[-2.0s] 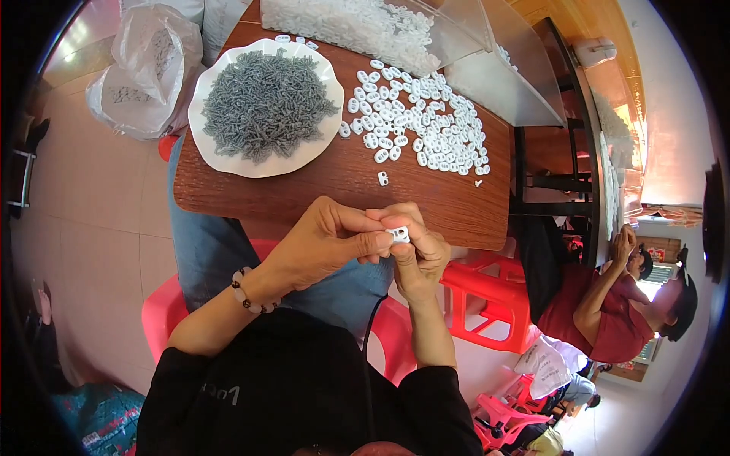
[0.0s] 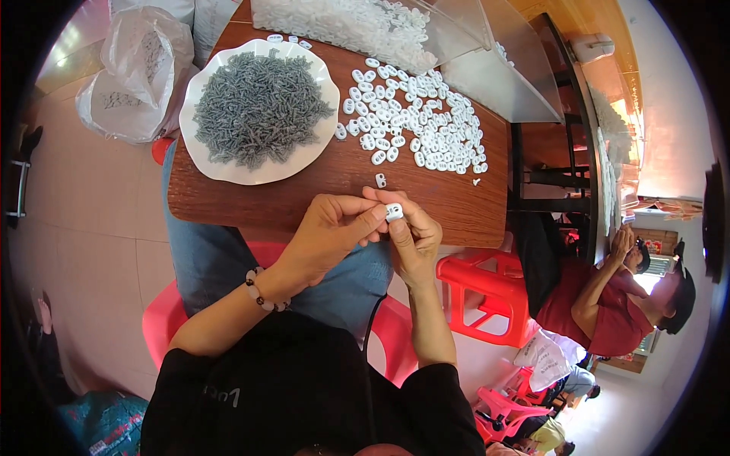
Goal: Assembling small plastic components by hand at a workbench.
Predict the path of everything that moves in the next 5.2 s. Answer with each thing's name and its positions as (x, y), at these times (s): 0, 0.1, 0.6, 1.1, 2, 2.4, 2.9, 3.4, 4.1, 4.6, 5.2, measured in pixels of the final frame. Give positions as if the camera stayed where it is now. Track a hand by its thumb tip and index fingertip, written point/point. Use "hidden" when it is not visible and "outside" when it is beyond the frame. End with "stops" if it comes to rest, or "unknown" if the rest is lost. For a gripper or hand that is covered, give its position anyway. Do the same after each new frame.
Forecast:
white two-hole cord lock: (394, 212) (412, 205) hidden hidden hidden hidden hidden hidden hidden hidden hidden
white plastic cord lock insert: hidden hidden hidden hidden hidden (430, 156) (412, 187) (404, 191) (408, 189) (405, 197) (401, 207)
left hand: (383, 213)/(394, 217) (386, 209)/(398, 216) (375, 206)/(383, 221) (377, 207)/(386, 223) (380, 208)/(387, 221) (387, 221)/(389, 221) (335, 148)/(339, 139) (341, 149)/(340, 140) (347, 143)/(349, 136) (389, 196)/(395, 192) (393, 198)/(393, 196)
right hand: (399, 219)/(381, 192) (413, 210)/(403, 185) (558, 84)/(571, 81) (422, 132)/(421, 123) (418, 128)/(420, 121) (434, 155)/(435, 155) (415, 190)/(415, 185) (407, 194)/(409, 188) (411, 192)/(410, 182) (406, 205)/(398, 208) (412, 202)/(403, 213)

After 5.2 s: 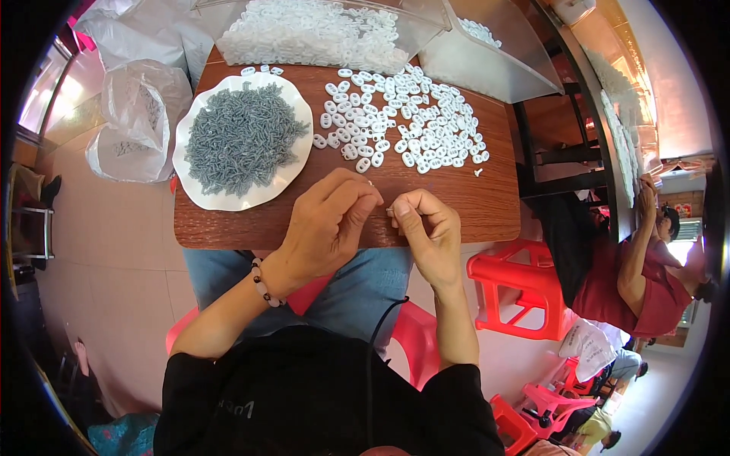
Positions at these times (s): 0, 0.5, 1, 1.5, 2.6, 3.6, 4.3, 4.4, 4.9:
left hand: (374, 204)/(374, 201) (375, 211)/(369, 222) (373, 208)/(366, 235) (381, 206)/(380, 218) (381, 213)/(378, 215) (381, 216)/(376, 216) (377, 212)/(374, 216) (377, 210)/(374, 215) (357, 193)/(366, 182)
right hand: (399, 204)/(393, 217) (387, 209)/(390, 215) (388, 208)/(388, 216) (404, 205)/(401, 189) (400, 215)/(408, 190) (395, 210)/(394, 213) (394, 209)/(392, 210) (394, 210)/(391, 212) (404, 206)/(404, 207)

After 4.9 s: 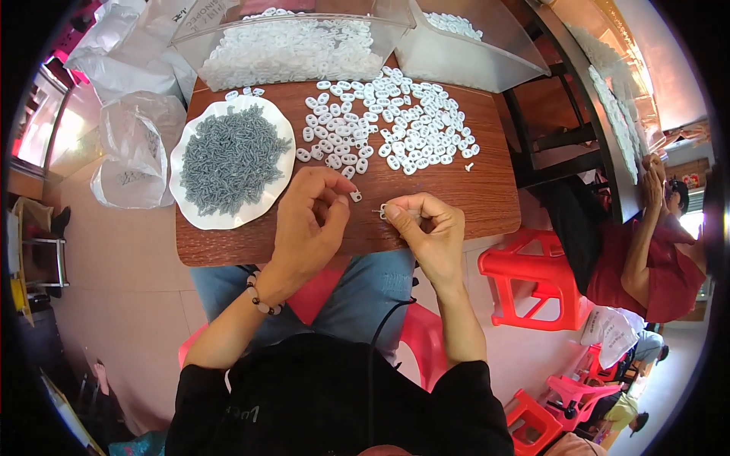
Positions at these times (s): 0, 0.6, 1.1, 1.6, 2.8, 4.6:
white plastic cord lock insert: (383, 211) (393, 206) (391, 216) (373, 225) (372, 225) (369, 230)
white oval cord lock housing: (348, 172) (361, 192) (373, 210) (368, 228) (357, 221) hidden
small gray metal spring: (375, 211) (385, 206) (384, 214) hidden (364, 224) (362, 229)
left hand: (342, 202)/(349, 190) (349, 174)/(340, 163) (367, 202)/(371, 201) (359, 222)/(372, 218) (346, 222)/(356, 215) unknown
right hand: (391, 210)/(391, 210) (401, 204)/(400, 205) (401, 209)/(394, 212) (383, 221)/(376, 222) (380, 221)/(377, 222) (376, 227)/(380, 231)

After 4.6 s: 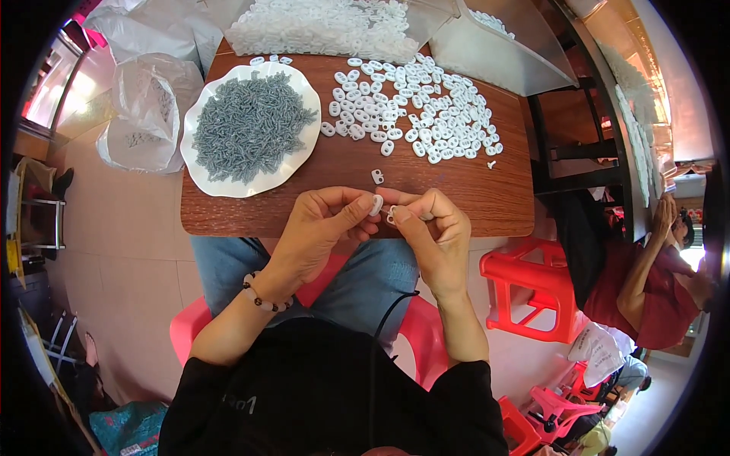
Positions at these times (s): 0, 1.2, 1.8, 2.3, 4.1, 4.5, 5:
white plastic cord lock insert: (391, 214) (386, 225) (401, 226) (397, 230) hidden hidden hidden
white oval cord lock housing: hidden (375, 220) (391, 225) (391, 232) (392, 197) stops
right hand: (399, 211)/(402, 217) (394, 216)/(378, 188) (407, 229)/(374, 202) (404, 238)/(375, 209) (422, 188)/(384, 177) (417, 183)/(383, 176) (414, 186)/(381, 179)

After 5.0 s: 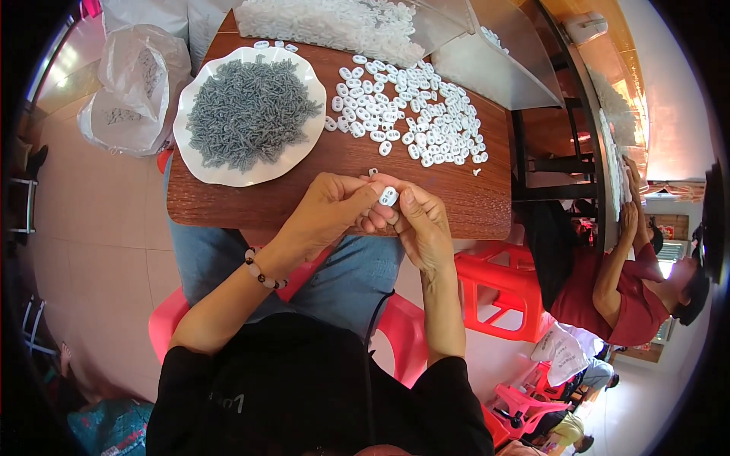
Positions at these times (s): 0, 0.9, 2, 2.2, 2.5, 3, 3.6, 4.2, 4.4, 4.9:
white plastic cord lock insert: hidden hidden hidden hidden (420, 123) (423, 164) (409, 177) hidden hidden hidden
left hand: (381, 184)/(387, 210) (380, 183)/(390, 207) (378, 187)/(385, 211) (378, 187)/(386, 211) (376, 190)/(386, 202) (332, 142)/(341, 131) (303, 106)/(302, 95) (295, 87)/(283, 84) (275, 81)/(275, 73) (285, 78)/(284, 65)
right hand: (412, 187)/(378, 177) (393, 198)/(391, 188) (434, 131)/(430, 119) (430, 132)/(429, 123) (429, 131)/(433, 129) (423, 167)/(420, 161) (409, 178)/(407, 179) (401, 182)/(402, 182) (402, 180)/(400, 175) (332, 121)/(321, 122)

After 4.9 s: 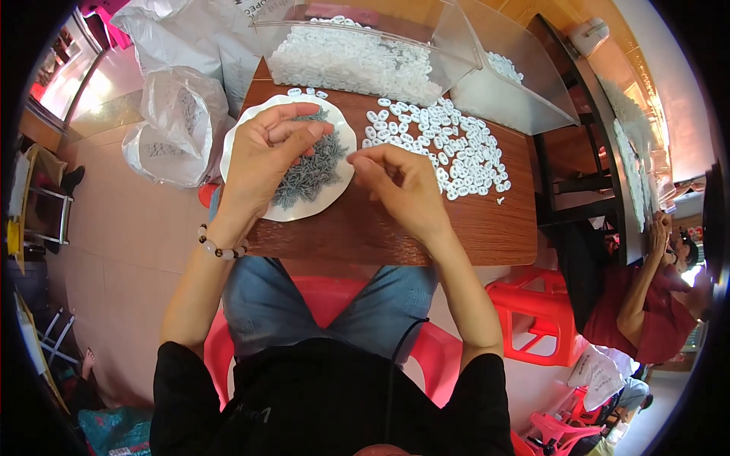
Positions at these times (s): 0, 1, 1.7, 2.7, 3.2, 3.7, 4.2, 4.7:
white plastic cord lock insert: hidden (352, 174) (433, 241) (418, 233) (417, 236) (417, 237) stops
left hand: (317, 127)/(316, 114) (330, 158)/(334, 150) (405, 229)/(409, 236) (402, 228)/(407, 230) (405, 229)/(408, 233) (408, 233)/(410, 236) stops
right hand: (361, 163)/(352, 163) (352, 177)/(352, 161) (421, 236)/(423, 230) (425, 232)/(421, 231) (425, 239)/(420, 235) (422, 239)/(420, 236) (421, 239)/(417, 238) (419, 237)/(414, 236)

